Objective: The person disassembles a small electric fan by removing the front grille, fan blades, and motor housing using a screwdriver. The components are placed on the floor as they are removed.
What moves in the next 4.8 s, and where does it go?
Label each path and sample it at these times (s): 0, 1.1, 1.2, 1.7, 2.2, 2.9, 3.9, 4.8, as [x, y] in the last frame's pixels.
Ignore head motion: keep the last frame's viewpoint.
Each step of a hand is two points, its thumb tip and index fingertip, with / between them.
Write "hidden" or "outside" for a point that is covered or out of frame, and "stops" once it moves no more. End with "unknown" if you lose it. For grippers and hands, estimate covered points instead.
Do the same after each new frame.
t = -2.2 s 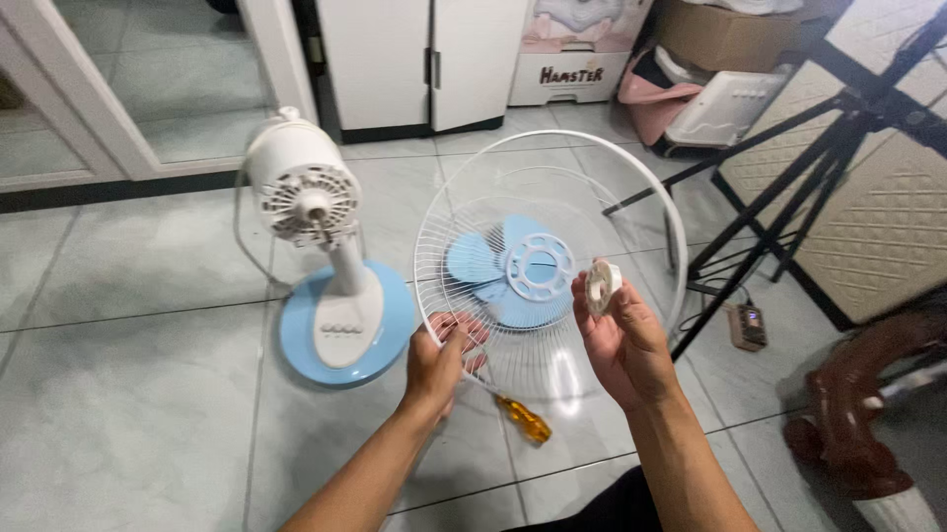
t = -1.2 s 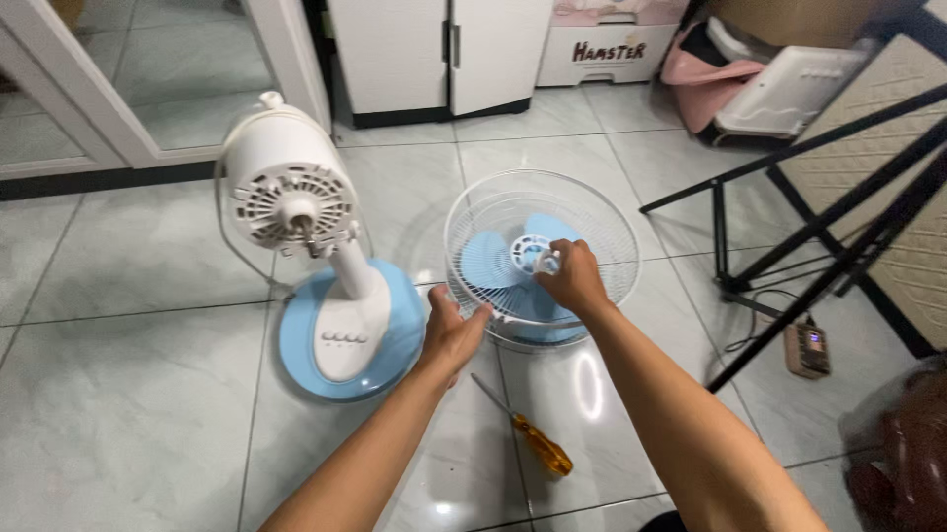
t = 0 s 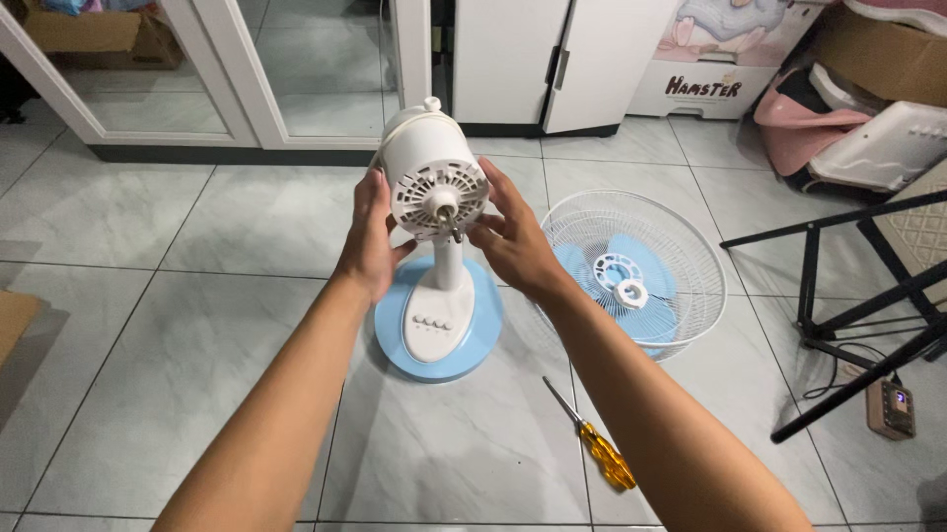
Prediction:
white fan body with blue base: [445, 248] [438, 276] [438, 276] [451, 280] [414, 305] [379, 306] [380, 302] [388, 309]
white power cord with plug: [388, 133] [364, 138] [379, 110] [486, 137] [481, 284] [416, 318] [562, 246] [484, 334]
round white vented motor cover: [441, 199] [432, 238] [432, 238] [444, 248] [361, 283] [306, 290] hidden [320, 259]
left hand: [378, 173]/[384, 162] [345, 146]/[340, 151] [357, 113]/[351, 107] [480, 206]/[423, 155] [408, 267]/[434, 184] [349, 314]/[410, 210] [372, 306]/[378, 204] [437, 336]/[439, 295]
right hand: [470, 230]/[478, 159] [417, 151]/[409, 122] [414, 127]/[417, 121] [488, 143]/[491, 173] [499, 237]/[489, 250] [462, 310]/[474, 307] [552, 176]/[541, 178] [495, 269]/[489, 256]

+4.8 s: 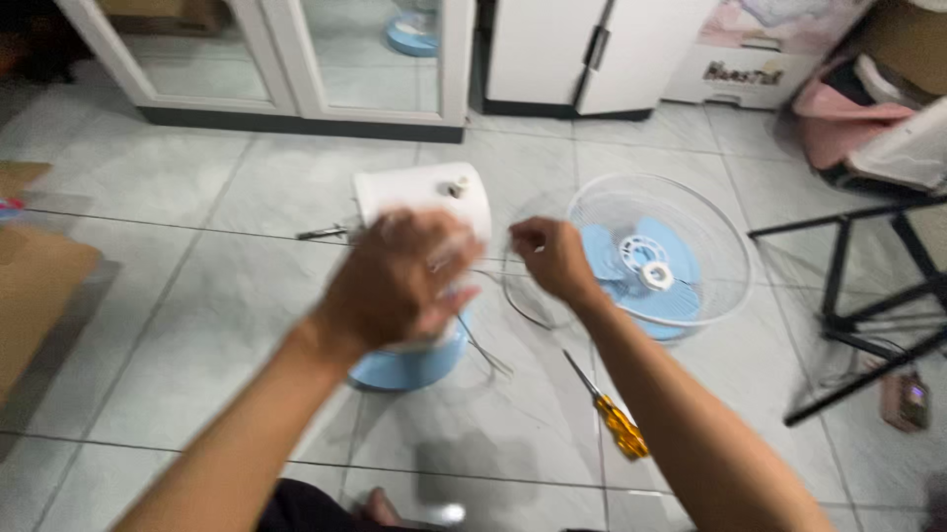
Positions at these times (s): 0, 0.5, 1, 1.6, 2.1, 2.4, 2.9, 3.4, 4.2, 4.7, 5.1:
white fan body with blue base: [429, 199] [429, 199] [429, 199] [429, 199] [420, 272] [416, 273] [415, 275] [419, 281] [496, 302] [495, 305] [502, 302]
white power cord with plug: [511, 296] [548, 333] stops
amber screwdriver handle: [621, 427] [594, 412] [567, 397] [626, 191] [617, 69] [550, 19] [469, 18] [472, 51] [640, 98] [629, 110] [630, 100]
metal screwdriver shaft: [580, 372] [580, 368] [544, 337] [524, 209] [499, 146] [470, 139] [448, 141] [457, 167] [576, 199] [579, 204] [591, 191]
small white oscillation knob: [460, 185] [460, 185] [460, 185] [459, 181] [458, 178] [455, 184] [457, 186] [466, 197] [560, 227] stops
left hand: [465, 296]/[471, 255] [540, 354]/[533, 335] [547, 309]/[543, 308] [496, 229]/[458, 164] [473, 193]/[456, 177] [467, 196]/[447, 183] [470, 198]/[447, 181] [470, 213]/[456, 187] [569, 241]/[557, 211] [569, 244]/[550, 216] [566, 239]/[550, 216]
right hand: [518, 241]/[513, 228] [595, 408]/[605, 393] [565, 378]/[551, 360] [611, 183]/[611, 168] [566, 88]/[676, 25] [506, 89]/outside [460, 102]/outside [472, 118]/outside [655, 91]/[695, 22] [653, 68]/[662, 55] [667, 52]/[662, 20]

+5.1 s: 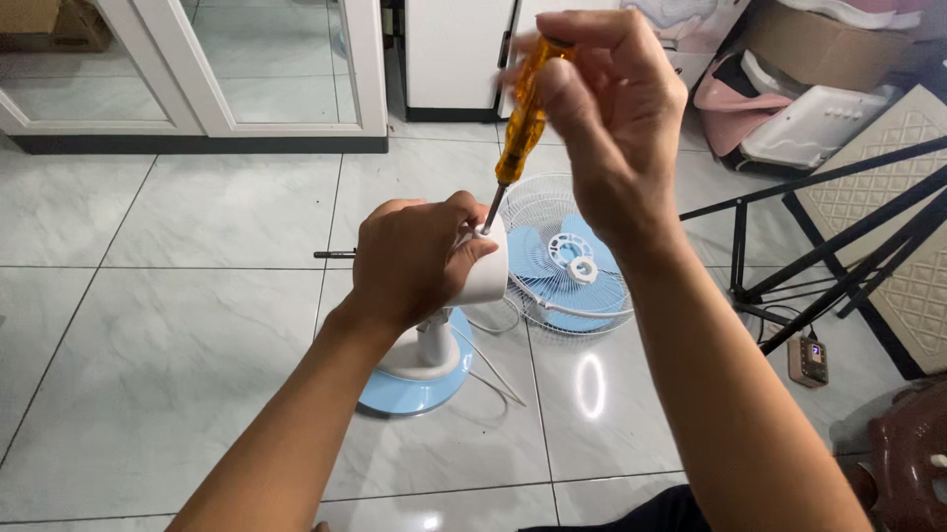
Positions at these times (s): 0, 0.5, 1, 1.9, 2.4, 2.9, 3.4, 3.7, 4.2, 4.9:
amber screwdriver handle: [528, 115] [544, 113] [548, 107] [548, 115] [548, 119] [536, 116] [532, 118] [532, 119] [706, 164] hidden
metal screwdriver shaft: [494, 207] [508, 206] [515, 206] [518, 217] [521, 216] [513, 219] [512, 219] [511, 220] [571, 193] [569, 367]
small white oscillation knob: [482, 232] [485, 232] [484, 231] [483, 235] [488, 235] [486, 236] [487, 237] [487, 237] [500, 202] [543, 362]
left hand: [495, 246]/[477, 224] [495, 247]/[479, 219] [495, 242]/[472, 220] [490, 253]/[469, 235] [496, 252]/[474, 231] [498, 255]/[473, 234] [500, 253]/[476, 235] [498, 255]/[476, 233] [513, 214]/[505, 199] [540, 367]/[542, 356]
right hand: [558, 70]/[552, 40] [557, 64]/[548, 49] [569, 54]/[550, 33] [566, 54]/[539, 35] [554, 48]/[538, 35] [532, 57]/[523, 17] [547, 45]/[519, 10] [531, 59]/[518, 19] [725, 156]/[707, 128] [592, 384]/[583, 371]

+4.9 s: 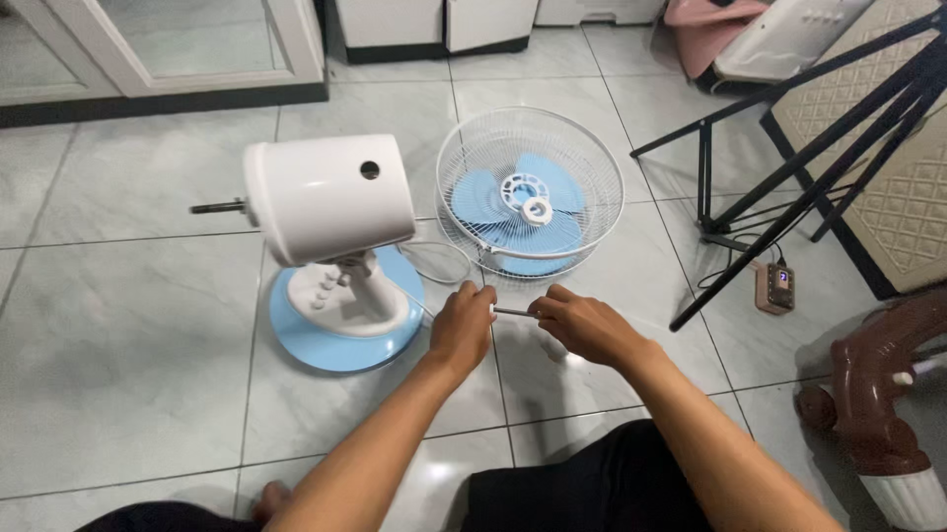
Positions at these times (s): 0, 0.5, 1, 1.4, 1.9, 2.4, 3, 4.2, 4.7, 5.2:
white fan body with blue base: [349, 254] [349, 254] [349, 254] [349, 254] [340, 262] [308, 254] [307, 251] [317, 238] stops
amber screwdriver handle: hidden hidden [554, 312] [570, 328] [570, 328] [570, 328] [570, 328] [532, 314] [539, 307] [524, 309]
metal screwdriver shaft: [512, 312] [530, 301] [528, 295] [519, 295] [504, 295] [504, 295] [504, 295] [504, 297] [419, 256] [454, 285]
round white vented motor cover: [260, 204] [260, 204] [260, 204] [260, 204] [257, 210] [236, 221] [271, 212] [269, 200] stops
left hand: [490, 315]/[491, 304] [511, 316]/[504, 304] [512, 309]/[507, 290] [378, 339]/[367, 341] [375, 304]/[369, 267] [356, 269]/[319, 242] [343, 258]/[334, 245] [502, 308]/[503, 300] [423, 281]/[433, 270] [450, 308]/[454, 301]
right hand: [539, 328]/[532, 315] [555, 320]/[550, 310] [548, 319]/[550, 299] [452, 290]/[460, 270] [366, 276]/[392, 202] [340, 270]/[362, 203] [329, 259]/[328, 215] [528, 327]/[520, 310] [535, 320]/[532, 304] [501, 302]/[506, 270]

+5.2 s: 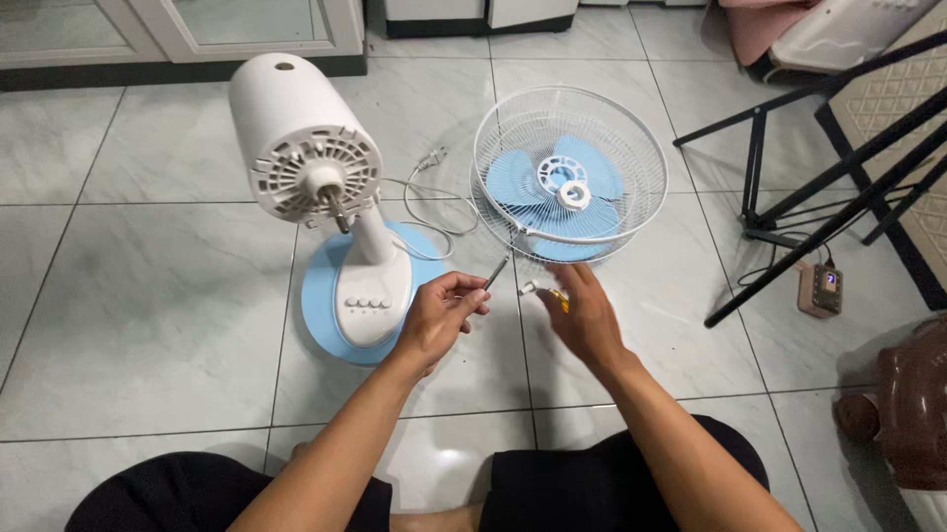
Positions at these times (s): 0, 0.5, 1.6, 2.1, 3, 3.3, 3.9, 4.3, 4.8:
white fan body with blue base: [355, 216] [355, 216] [366, 218] [364, 221] [366, 223] [365, 222] [358, 222] [362, 224] [365, 238]
amber screwdriver handle: [561, 303] hidden hidden [563, 324] stops
metal screwdriver shaft: [493, 275] [418, 302] [313, 201] [331, 212] [306, 223] [297, 213] [319, 216] [341, 213] [396, 203]
round white vented motor cover: [317, 174] [317, 174] [369, 157] [366, 160] [367, 176] [369, 173] [368, 171] [377, 174] [367, 186]
left hand: [484, 296]/[488, 290] [385, 311]/[369, 293] [303, 192]/[351, 82] [308, 201]/[355, 99] [312, 205]/[349, 109] [313, 199]/[355, 107] [323, 184]/[353, 109] [328, 196]/[367, 114] [307, 203]/[367, 136]
right hand: [537, 294]/[544, 261] [506, 322]/[465, 294] [413, 248]/[377, 205] [403, 253]/[387, 219] [378, 236]/[350, 252] [372, 240]/[349, 255] [367, 246]/[347, 256] [379, 248]/[360, 255] [442, 231]/[438, 233]

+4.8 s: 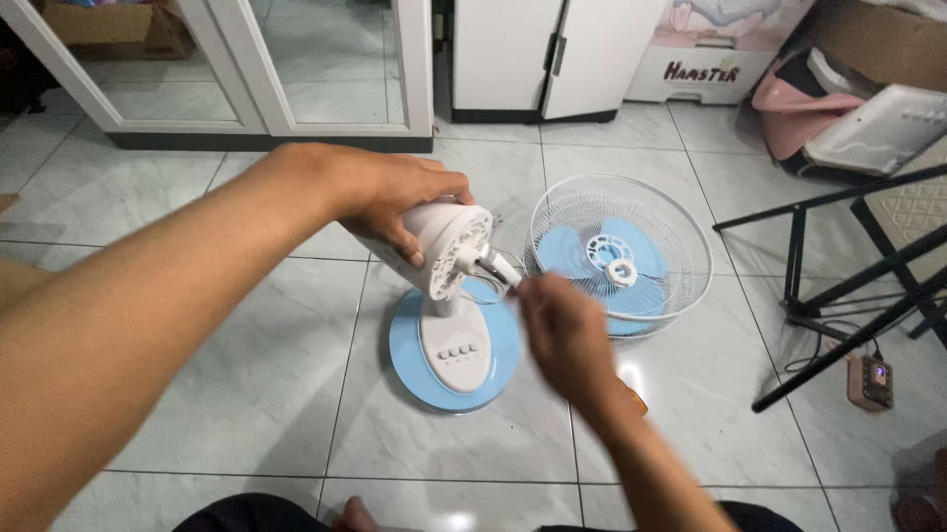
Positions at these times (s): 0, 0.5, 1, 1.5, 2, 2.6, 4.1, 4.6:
white fan body with blue base: [440, 296] [449, 288] [452, 285] [450, 283] [457, 287] [442, 305] [440, 286] [458, 282]
metal screwdriver shaft: [503, 275] [502, 230] [504, 228] [497, 223] [531, 214] [497, 197] [516, 221] [562, 243]
round white vented motor cover: [460, 254] [450, 251] [456, 252] [454, 248] [462, 252] [459, 244] [490, 250] [525, 272]
left hand: [413, 267]/[464, 212] [392, 297]/[472, 218] [406, 301]/[483, 215] [412, 297]/[485, 213] [410, 295]/[488, 217] [414, 294]/[482, 212] [420, 280]/[466, 189] [439, 319]/[509, 177]
right hand: [523, 297]/[517, 298] [518, 242]/[518, 244] [522, 240]/[522, 248] [516, 234]/[510, 229] [541, 227]/[541, 236] [410, 280]/[486, 215] [451, 288]/[518, 214] [481, 316]/[554, 223]

